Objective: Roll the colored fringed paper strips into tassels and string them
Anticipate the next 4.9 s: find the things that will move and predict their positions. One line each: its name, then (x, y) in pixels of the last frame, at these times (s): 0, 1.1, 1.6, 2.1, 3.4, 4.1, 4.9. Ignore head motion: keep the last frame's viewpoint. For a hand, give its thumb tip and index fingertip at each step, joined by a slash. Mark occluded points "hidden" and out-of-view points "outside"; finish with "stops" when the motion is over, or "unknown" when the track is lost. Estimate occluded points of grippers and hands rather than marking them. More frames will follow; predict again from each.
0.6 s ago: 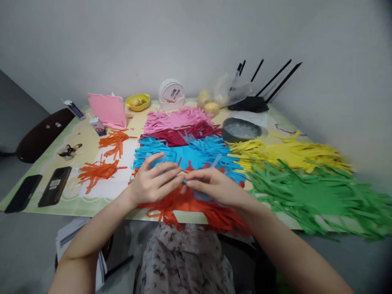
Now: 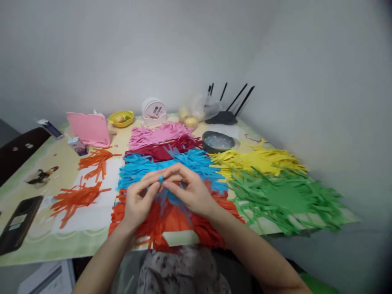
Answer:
blue fringed paper strip: (161, 180) (155, 161) (155, 185) (152, 210) outside (73, 221) (73, 221)
left hand: (162, 183)/(168, 179) (155, 167)/(156, 167) (165, 184)/(166, 185) (168, 199)/(164, 200) (20, 218)/(31, 209) (148, 184)/(152, 181) (174, 179)/(174, 179)
right hand: (162, 184)/(160, 182) (206, 142)/(204, 141) (168, 184)/(168, 181) (167, 195)/(166, 196) (171, 213)/(169, 215) (184, 177)/(180, 176) (185, 177)/(185, 179)

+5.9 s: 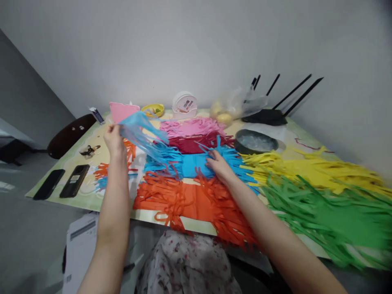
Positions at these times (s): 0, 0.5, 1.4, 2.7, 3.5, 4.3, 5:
blue fringed paper strip: (136, 127) (188, 162) (203, 173) (199, 180) (199, 177) (199, 176) (197, 179)
left hand: (118, 125)/(117, 127) (179, 164)/(182, 165) (175, 173)/(186, 179) (191, 177)/(184, 180) (181, 174)/(184, 178) (186, 179)/(186, 169) (185, 177)/(186, 177)

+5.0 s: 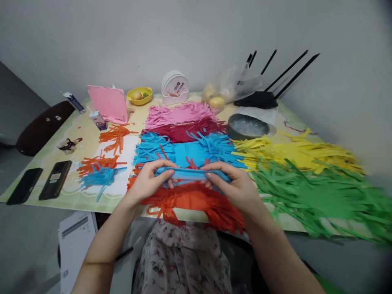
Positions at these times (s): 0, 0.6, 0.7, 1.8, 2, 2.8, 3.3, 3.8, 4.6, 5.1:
blue fringed paper strip: (189, 173) (189, 175) (189, 174) (192, 188) (190, 182) (178, 149) (161, 149) (167, 152) (168, 183) (172, 195)
left hand: (177, 172)/(177, 171) (175, 177)/(175, 175) (175, 177)/(178, 174) (186, 189)/(191, 190) (181, 180)/(184, 183) (179, 152)/(184, 153) (153, 137)/(155, 140) (168, 143)/(169, 145) (171, 178)/(172, 180) (177, 186)/(178, 188)
right hand: (205, 174)/(201, 173) (201, 177)/(197, 171) (202, 176)/(198, 174) (209, 191)/(199, 199) (207, 185)/(194, 178) (179, 153)/(178, 150) (233, 118)/(236, 115) (231, 118)/(229, 120) (175, 177)/(175, 178) (181, 183)/(179, 186)

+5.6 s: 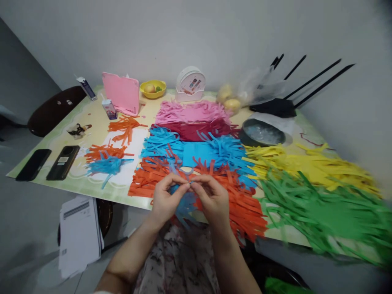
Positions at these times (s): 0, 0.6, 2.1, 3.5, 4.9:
blue fringed paper strip: (185, 194) (188, 191) (133, 181) (125, 128) (125, 128)
dark red fringed paper strip: hidden hidden hidden (200, 130) (148, 85)
left hand: (189, 184)/(188, 186) (189, 185)/(189, 186) (122, 168)/(127, 165) (193, 138)/(193, 136) (128, 71)/(129, 69)
right hand: (192, 183)/(192, 181) (193, 184)/(193, 184) (196, 187)/(198, 177) (208, 135)/(205, 137) (194, 123)/(196, 118)

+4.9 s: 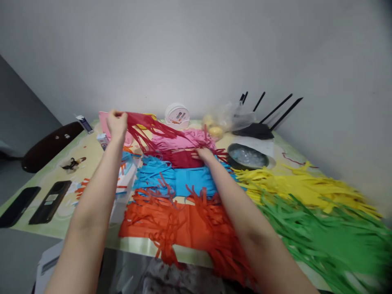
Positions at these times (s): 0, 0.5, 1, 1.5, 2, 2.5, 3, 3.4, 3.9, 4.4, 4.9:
dark red fringed paper strip: (140, 124) (163, 152) (181, 197) (186, 204) (192, 209) (191, 208) (186, 210) (181, 206) (189, 209) (193, 210) (190, 208)
left hand: (122, 115)/(123, 114) (159, 177)/(161, 178) (165, 203)/(171, 203) (162, 205)/(172, 199) (161, 208)/(178, 205) (180, 207)/(174, 209) (167, 203)/(169, 206) (166, 202)/(168, 203) (175, 202)/(170, 201) (172, 208)/(177, 217) (175, 205)/(177, 203)
right hand: (185, 152)/(186, 147) (174, 185)/(175, 161) (194, 205)/(189, 189) (214, 214)/(197, 201) (229, 216)/(204, 212) (225, 210)/(204, 212) (199, 210)/(198, 212) (189, 209)/(185, 200) (205, 208)/(204, 208) (216, 215)/(210, 222) (205, 214)/(202, 213)

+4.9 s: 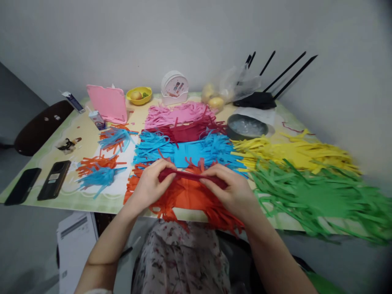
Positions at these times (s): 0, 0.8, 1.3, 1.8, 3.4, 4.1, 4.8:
dark red fringed paper strip: (188, 174) (187, 181) (188, 186) (192, 188) (177, 151) (169, 152) (169, 155)
left hand: (174, 173)/(176, 171) (175, 180)/(170, 184) (177, 184)/(174, 185) (176, 187)/(183, 191) (164, 140)/(166, 138) (169, 141)/(170, 141) (175, 147)/(176, 148)
right hand: (203, 178)/(199, 178) (206, 184)/(201, 188) (201, 186)/(200, 185) (208, 187)/(204, 189) (188, 137)/(185, 134) (230, 127)/(232, 123) (219, 122)/(215, 123)

